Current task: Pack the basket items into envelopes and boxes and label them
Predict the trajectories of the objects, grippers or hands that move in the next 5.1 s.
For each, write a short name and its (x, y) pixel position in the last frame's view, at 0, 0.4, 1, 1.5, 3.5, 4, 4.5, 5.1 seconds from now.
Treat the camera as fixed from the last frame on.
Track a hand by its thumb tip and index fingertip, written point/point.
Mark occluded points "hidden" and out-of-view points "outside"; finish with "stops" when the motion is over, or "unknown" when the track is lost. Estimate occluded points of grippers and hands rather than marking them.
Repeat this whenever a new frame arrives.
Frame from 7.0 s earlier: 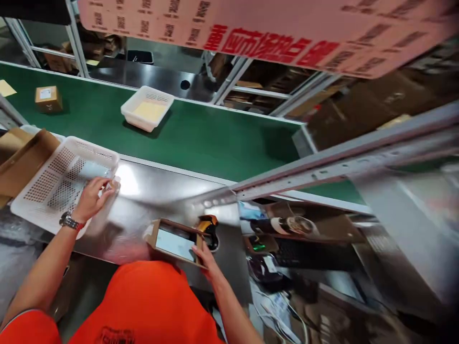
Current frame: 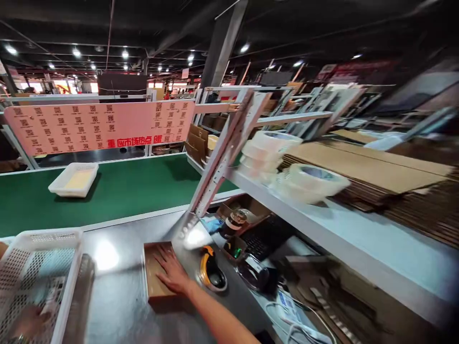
white shipping label: (54, 294) (70, 266) (176, 301) (208, 338) outside (162, 265) (161, 266) (163, 272)
left hand: (59, 314)/(38, 321) (74, 283)/(70, 288) (194, 331)/(185, 324) outside outside (158, 326)/(162, 332) (141, 317)/(142, 320) (174, 324)/(163, 279)
right hand: (157, 276)/(153, 256) (141, 268)/(138, 260) (191, 319)/(184, 325) outside outside (166, 271)/(169, 278) (172, 274)/(177, 275) (161, 253)/(161, 254)

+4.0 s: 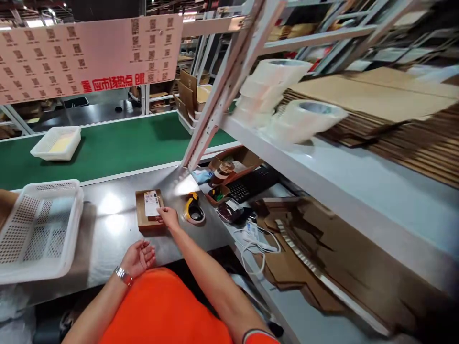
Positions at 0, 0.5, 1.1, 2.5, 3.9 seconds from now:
small brown cardboard box: (150, 211) (150, 211) (151, 211) (153, 213) (111, 145)
white shipping label: (151, 204) (151, 205) (153, 209) (154, 217) (109, 140)
left hand: (145, 240)/(148, 242) (133, 235)/(134, 237) (160, 240)/(153, 214) (151, 240)/(154, 218) unknown
right hand: (155, 207)/(157, 212) (161, 210)/(164, 210) (152, 196)/(152, 198) (147, 201)/(144, 193) (141, 245)/(129, 240)

